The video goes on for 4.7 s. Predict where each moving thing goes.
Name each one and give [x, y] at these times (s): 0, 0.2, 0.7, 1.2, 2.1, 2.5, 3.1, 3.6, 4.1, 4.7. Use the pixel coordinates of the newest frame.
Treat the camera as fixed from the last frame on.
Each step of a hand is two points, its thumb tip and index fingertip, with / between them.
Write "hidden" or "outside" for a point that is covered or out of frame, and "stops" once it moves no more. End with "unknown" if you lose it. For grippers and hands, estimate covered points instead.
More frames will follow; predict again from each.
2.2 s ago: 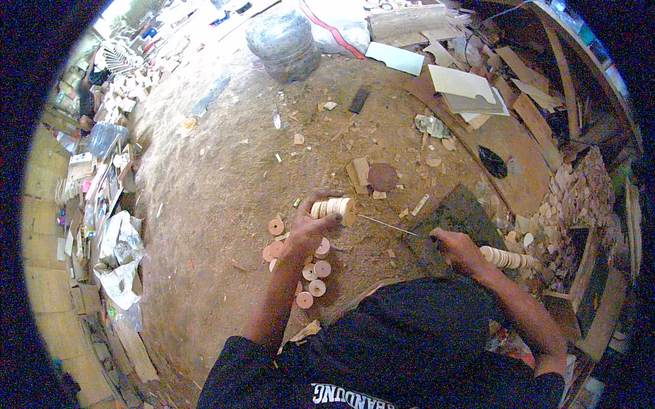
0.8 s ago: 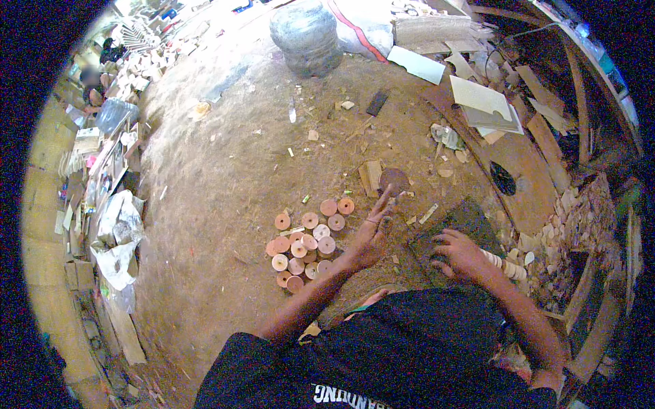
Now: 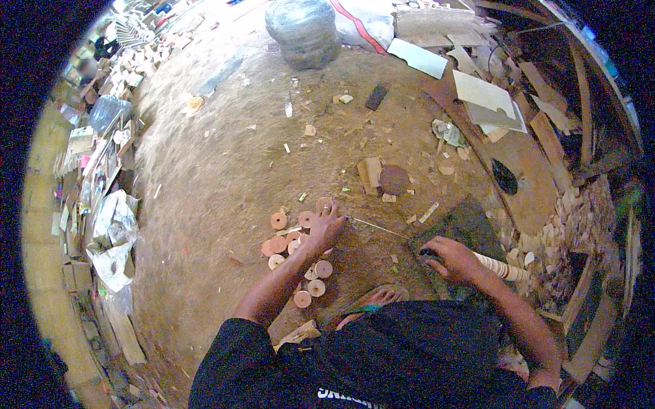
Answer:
metal rod threaded with wooden discs: [477, 260] [478, 260] [477, 259] [477, 260] [480, 263] [478, 265] [479, 270] [482, 272] [480, 273] [493, 271]
stack of wooden discs: [336, 216] [334, 214] [311, 205] [306, 216] [328, 244] [328, 247] [332, 222] [344, 226] [379, 235] hidden
left hand: [339, 222]/[345, 211] [336, 222]/[343, 208] [313, 213]/[318, 197] [309, 224]/[316, 209] [327, 255]/[340, 239] [333, 250]/[335, 234] [334, 229]/[334, 207] [352, 241]/[347, 214] [368, 228]/[379, 212] [401, 234]/[415, 214]
right hand: [429, 262]/[424, 250] [429, 262]/[426, 252] [433, 263]/[428, 252] [432, 264]/[429, 252] [434, 265]/[429, 253] [434, 267]/[429, 255] [441, 268]/[432, 258] [442, 270]/[432, 260] [440, 273]/[432, 261] [455, 269]/[449, 251]

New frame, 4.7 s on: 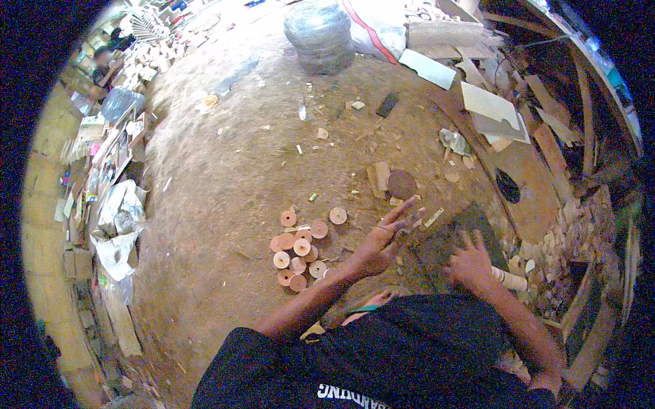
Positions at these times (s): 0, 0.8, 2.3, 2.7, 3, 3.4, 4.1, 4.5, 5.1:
metal rod threaded with wooden discs: [495, 274] [491, 269] [468, 264] [477, 269] [478, 268] [479, 269] [480, 271] [481, 272] [474, 273]
stack of wooden discs: [338, 216] [318, 222] [313, 260] [304, 245] [300, 239] [300, 238] [298, 239] [301, 240] [325, 230]
left hand: [409, 233]/[422, 215] [326, 228]/[329, 217] [314, 272]/[324, 258] [311, 252]/[309, 237] [306, 248]/[306, 235] [306, 244]/[305, 234] [306, 242]/[302, 228] [305, 241]/[304, 232] [321, 235]/[314, 212]
right hand: [458, 271]/[453, 254] [444, 267]/[440, 253] [429, 274]/[424, 257] [434, 275]/[430, 262] [436, 275]/[432, 261] [436, 275]/[433, 260] [438, 275]/[432, 261] [440, 276]/[432, 262] [440, 270]/[434, 260]

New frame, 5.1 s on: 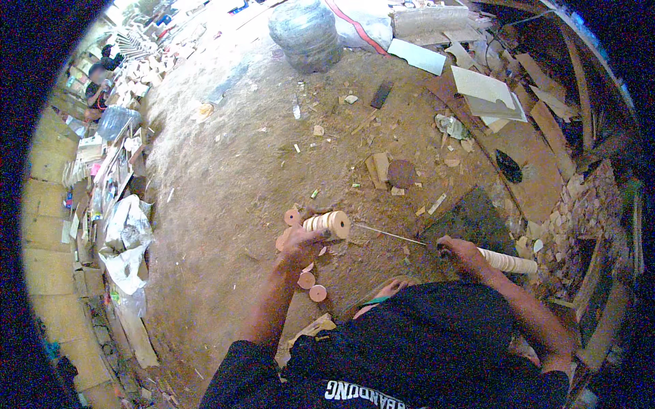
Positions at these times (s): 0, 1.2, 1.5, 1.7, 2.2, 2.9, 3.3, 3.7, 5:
metal rod threaded with wooden discs: [481, 257] [499, 263] [498, 255] [502, 261] [494, 254] stops
stack of wooden discs: [327, 225] [417, 240] hidden hidden hidden hidden hidden hidden hidden
stack of wooden discs: hidden [301, 279] [301, 279] [306, 281] [314, 285] [343, 297] [340, 294] [326, 277] [309, 231]
left hand: [325, 230]/[317, 209] [394, 227]/[405, 207] [395, 221]/[410, 202] [358, 246]/[363, 231] [319, 289]/[318, 276] [345, 300]/[355, 292] [341, 298]/[352, 291] [329, 285]/[337, 274] [321, 236]/[322, 224]
right hand: [447, 256]/[440, 246] [439, 250]/[431, 235] [444, 256]/[434, 243] [440, 254]/[428, 244] [441, 250]/[430, 239] [439, 253]/[428, 243] stops

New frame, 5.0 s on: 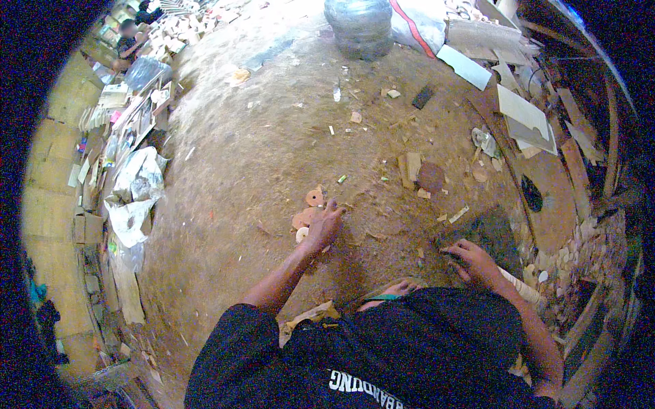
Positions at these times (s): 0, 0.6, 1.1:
stack of wooden discs: [332, 215] [316, 194] [311, 208]
left hand: [338, 222]/[342, 211] [318, 200]/[322, 187] [315, 217]/[320, 206]

